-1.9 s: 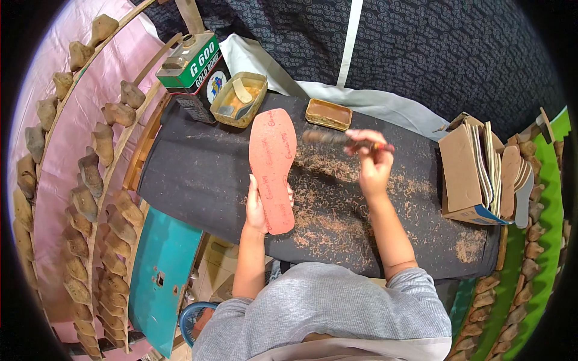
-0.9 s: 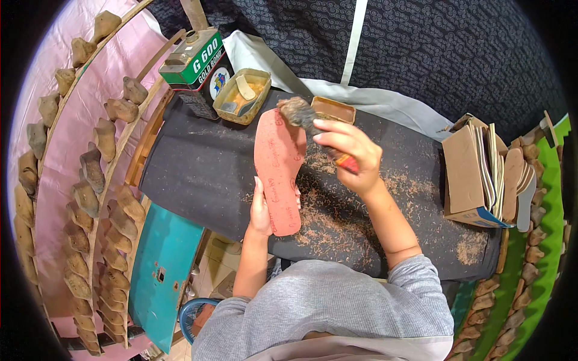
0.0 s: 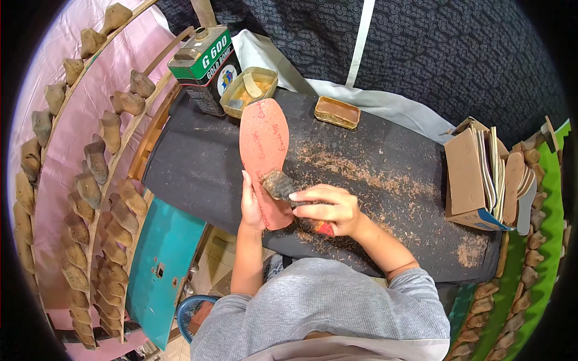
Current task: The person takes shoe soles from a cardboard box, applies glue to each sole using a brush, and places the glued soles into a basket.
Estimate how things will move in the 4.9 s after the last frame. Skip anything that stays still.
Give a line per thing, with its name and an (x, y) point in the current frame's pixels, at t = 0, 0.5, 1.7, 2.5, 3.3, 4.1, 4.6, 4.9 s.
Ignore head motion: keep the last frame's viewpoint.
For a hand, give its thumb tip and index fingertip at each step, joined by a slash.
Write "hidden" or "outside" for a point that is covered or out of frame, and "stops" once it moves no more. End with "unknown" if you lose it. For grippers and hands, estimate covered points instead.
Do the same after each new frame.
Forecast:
pink shoe sole with printed lettering: (265, 163) (263, 163) (245, 159) (251, 147) (250, 147) (252, 149) (272, 160) (277, 166)
glue brush with red handle: (297, 200) (304, 200) (307, 213) (310, 219) (316, 215) (338, 202) (358, 119) (355, 117)
left hand: (234, 171)/(270, 161) (234, 170)/(269, 162) (223, 164)/(255, 156) (230, 154)/(265, 145) (229, 158)/(262, 149) (231, 158)/(265, 149) (248, 167)/(282, 163) (252, 171)/(286, 168)
right hand: (304, 217)/(298, 207) (307, 215)/(303, 207) (312, 229)/(307, 221) (316, 233)/(311, 226) (327, 227)/(318, 221) (359, 208)/(338, 201) (364, 126)/(363, 119) (351, 122)/(355, 116)

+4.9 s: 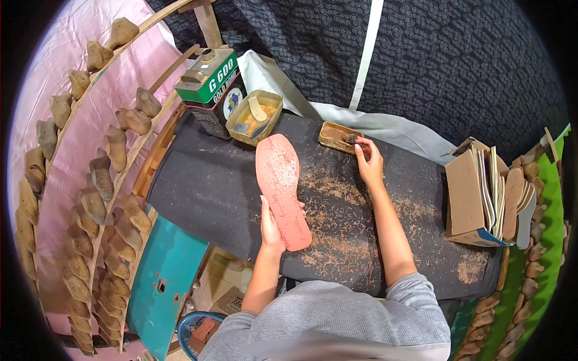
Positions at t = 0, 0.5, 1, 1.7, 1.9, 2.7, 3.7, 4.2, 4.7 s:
pink shoe sole with printed lettering: (282, 192) (296, 216) (305, 275) (263, 336) (241, 352) outside (221, 338) (217, 346) (217, 346)
left hand: (258, 197)/(290, 194) (271, 226)/(295, 213) (307, 293)/(287, 276) (283, 349)/(266, 340) outside/(251, 354) outside (204, 327)/(200, 320) (205, 360)/(205, 359) outside
right hand: (354, 148)/(358, 141) (316, 217)/(316, 203) (317, 279)/(311, 267) (271, 341)/(264, 333) (244, 355)/(237, 346) (200, 357)/(192, 342) (238, 344)/(225, 335) (220, 347)/(221, 344) outside

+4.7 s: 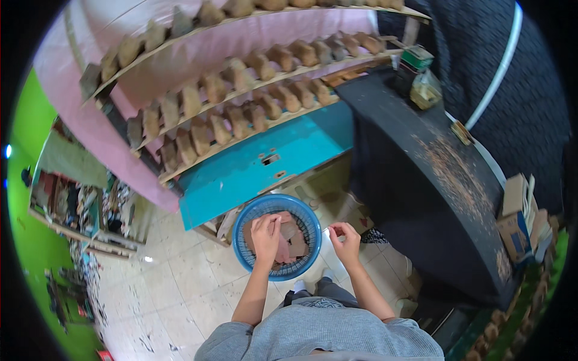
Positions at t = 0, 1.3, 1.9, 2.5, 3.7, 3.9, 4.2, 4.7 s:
glue brush with red handle: (464, 136) (464, 136) (464, 136) (464, 136) (466, 141) (466, 138) (472, 127) (465, 129)
tan shoe sole with cream backing: hidden (539, 204) (531, 199) (544, 201) (443, 135) (443, 132) (444, 128) (456, 130)
left hand: (280, 220)/(278, 218) (494, 226)/(498, 225) (505, 204)/(509, 204) (492, 209)/(496, 207) (435, 132)/(439, 139) (429, 127)/(441, 140) (430, 123)/(442, 136) (444, 125)/(452, 143)
right hand: (332, 229)/(334, 227) (517, 245)/(519, 244) (523, 215)/(526, 214) (536, 216)/(536, 213) (462, 143)/(468, 139) (464, 140)/(467, 137) (472, 135)/(475, 127) (466, 140)/(468, 127)

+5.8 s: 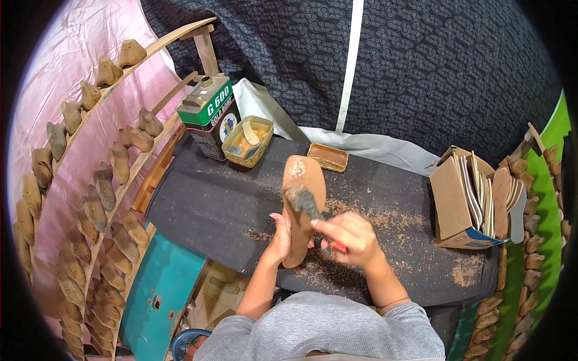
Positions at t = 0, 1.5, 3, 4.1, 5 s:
glue brush with red handle: (316, 218) (326, 240) (342, 217) (348, 162) (323, 181)
tan shoe sole with cream backing: (301, 210) (271, 177) (268, 179) (275, 196) (300, 201)
left hand: (265, 211)/(305, 203) (249, 181)/(287, 171) (243, 186)/(276, 168) (250, 200)/(289, 190) (278, 202)/(314, 200)
right hand: (325, 240)/(318, 223) (326, 257)/(315, 240) (340, 246)/(341, 228) (349, 167)/(345, 157) (329, 200)/(327, 179)

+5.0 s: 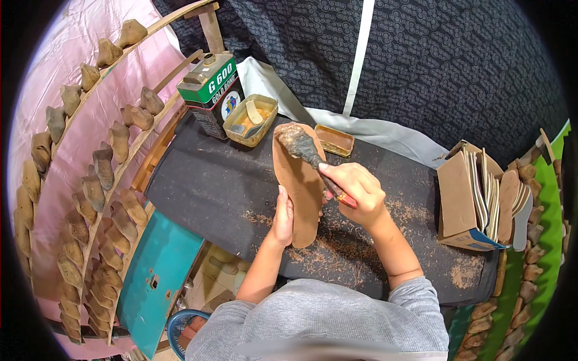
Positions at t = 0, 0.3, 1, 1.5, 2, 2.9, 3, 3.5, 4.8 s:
glue brush with red handle: (320, 165) (332, 173) (323, 174) (325, 187) (312, 211) (313, 236) (319, 234) (316, 237) (325, 241)
tan shoe sole with cream backing: (300, 184) (295, 185) (293, 183) (291, 182) (277, 178) (247, 159) (247, 160) (244, 159) (235, 163)
left hand: (276, 185)/(314, 184) (272, 185)/(310, 183) (270, 186)/(308, 184) (266, 183)/(307, 183) (249, 179)/(289, 173) (223, 163)/(265, 149) (222, 164)/(263, 150) (219, 163)/(260, 146) (206, 176)/(247, 149)
right hand: (329, 185)/(327, 163) (340, 189)/(338, 170) (333, 198)/(328, 176) (332, 208)/(331, 186) (325, 233)/(315, 213) (324, 250)/(314, 232) (329, 253)/(319, 234) (331, 254)/(318, 239) (337, 256)/(331, 240)

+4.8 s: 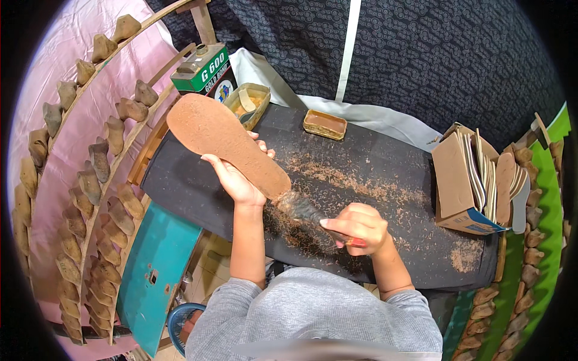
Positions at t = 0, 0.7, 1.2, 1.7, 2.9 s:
glue brush with red handle: (320, 219) (327, 193) (338, 144) (324, 179) (312, 186)
tan shoe sole with cream backing: (228, 144) (272, 153) (296, 168) (278, 160) (270, 163)
left hand: (200, 158)/(240, 131) (242, 156)/(285, 149) (270, 168)/(308, 173) (254, 160)/(293, 160) (244, 164)/(278, 159)
right hand: (333, 235)/(326, 217) (333, 214)/(329, 193) (346, 165)/(344, 140) (328, 197)/(325, 178) (320, 207)/(313, 185)

